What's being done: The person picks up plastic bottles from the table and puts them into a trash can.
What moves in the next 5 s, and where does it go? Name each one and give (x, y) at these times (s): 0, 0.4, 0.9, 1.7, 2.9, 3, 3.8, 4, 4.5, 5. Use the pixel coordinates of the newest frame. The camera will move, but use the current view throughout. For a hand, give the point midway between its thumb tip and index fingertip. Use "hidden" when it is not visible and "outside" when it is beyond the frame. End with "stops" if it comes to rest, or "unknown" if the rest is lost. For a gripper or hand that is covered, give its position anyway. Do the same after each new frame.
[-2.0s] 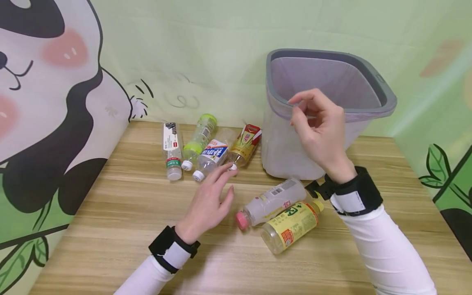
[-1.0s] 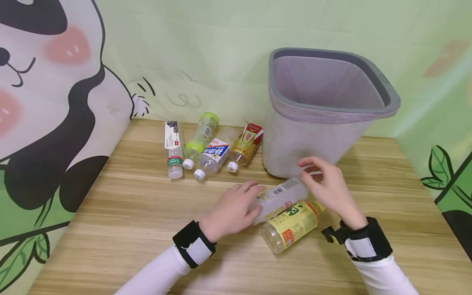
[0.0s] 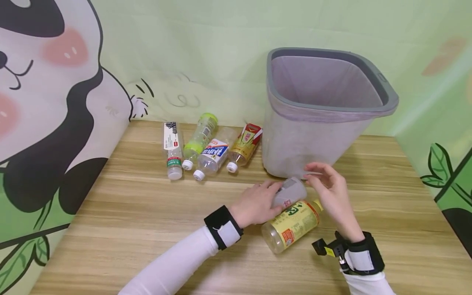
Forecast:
frosted bottle with pink cap: (280, 199) (273, 199) (252, 200) (250, 200) (241, 174) (243, 174) (254, 175) (255, 173) (257, 177) (257, 165)
left hand: (277, 190) (270, 191) (252, 192) (247, 193) (235, 163) (236, 163) (237, 164) (236, 164) (234, 168) (232, 168)
right hand: (299, 169) (297, 170) (291, 169) (284, 172) (259, 167) (257, 167) (255, 165) (254, 167) (255, 170) (255, 165)

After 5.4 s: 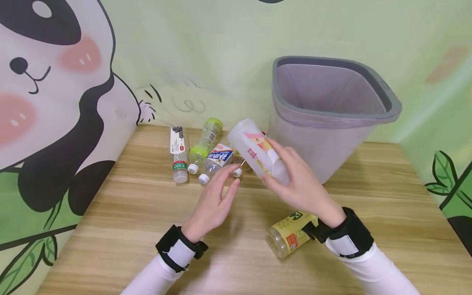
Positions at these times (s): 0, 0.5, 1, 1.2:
frosted bottle with pink cap: (263, 157) (263, 119) (296, 59) (313, 50)
right hand: (260, 157) (263, 125) (294, 64) (309, 56)

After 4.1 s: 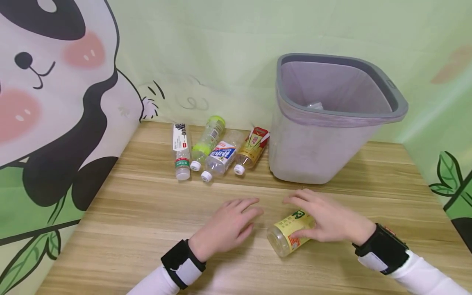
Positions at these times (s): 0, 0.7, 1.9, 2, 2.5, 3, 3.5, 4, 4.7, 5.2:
yellow-label bottle with yellow cap: (297, 229) (297, 229) (291, 213) (290, 210) (287, 202) (284, 185) (274, 167) (271, 137) (305, 69) (334, 53)
left hand: (254, 212) (249, 208) (239, 191) (237, 189) (237, 187) (239, 183) (241, 181) (244, 177) (250, 177) (249, 180)
right hand: (281, 213) (286, 222) (279, 207) (279, 203) (284, 188) (283, 176) (276, 163) (279, 132) (310, 73) (332, 55)

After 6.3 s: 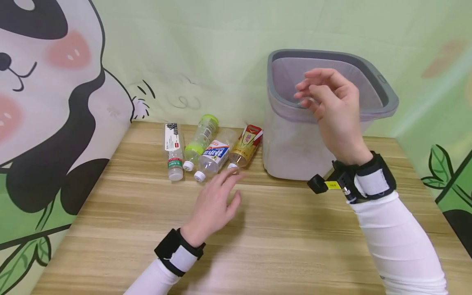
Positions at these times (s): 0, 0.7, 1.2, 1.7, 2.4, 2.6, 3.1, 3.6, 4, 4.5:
left hand: (239, 180) (227, 176) (217, 172) (197, 149) (175, 133) (174, 133) (176, 138) (174, 146) (173, 149) (180, 149)
right hand: (299, 86) (259, 147) (247, 158) (245, 156) (239, 154) (238, 155) (233, 159) (236, 161) (241, 162) (244, 163)

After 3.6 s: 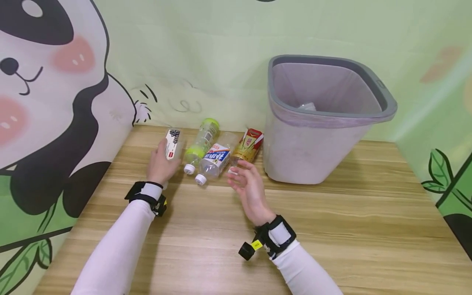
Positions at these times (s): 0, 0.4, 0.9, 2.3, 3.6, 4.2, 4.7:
clear bottle with green neck band and white label: (173, 153) (172, 155) (178, 154) (226, 149) (242, 154) (248, 156) (256, 146)
left hand: (175, 149) (174, 152) (181, 152) (221, 145) (232, 149) (233, 149) (230, 147)
right hand: (236, 164) (241, 165) (244, 166) (250, 158) (246, 156) (250, 156) (256, 146)

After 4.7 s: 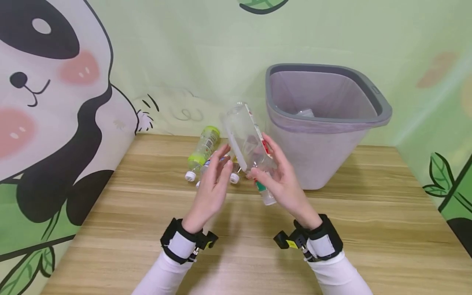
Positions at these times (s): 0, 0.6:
clear bottle with green neck band and white label: (251, 152) (277, 87)
right hand: (254, 152) (276, 94)

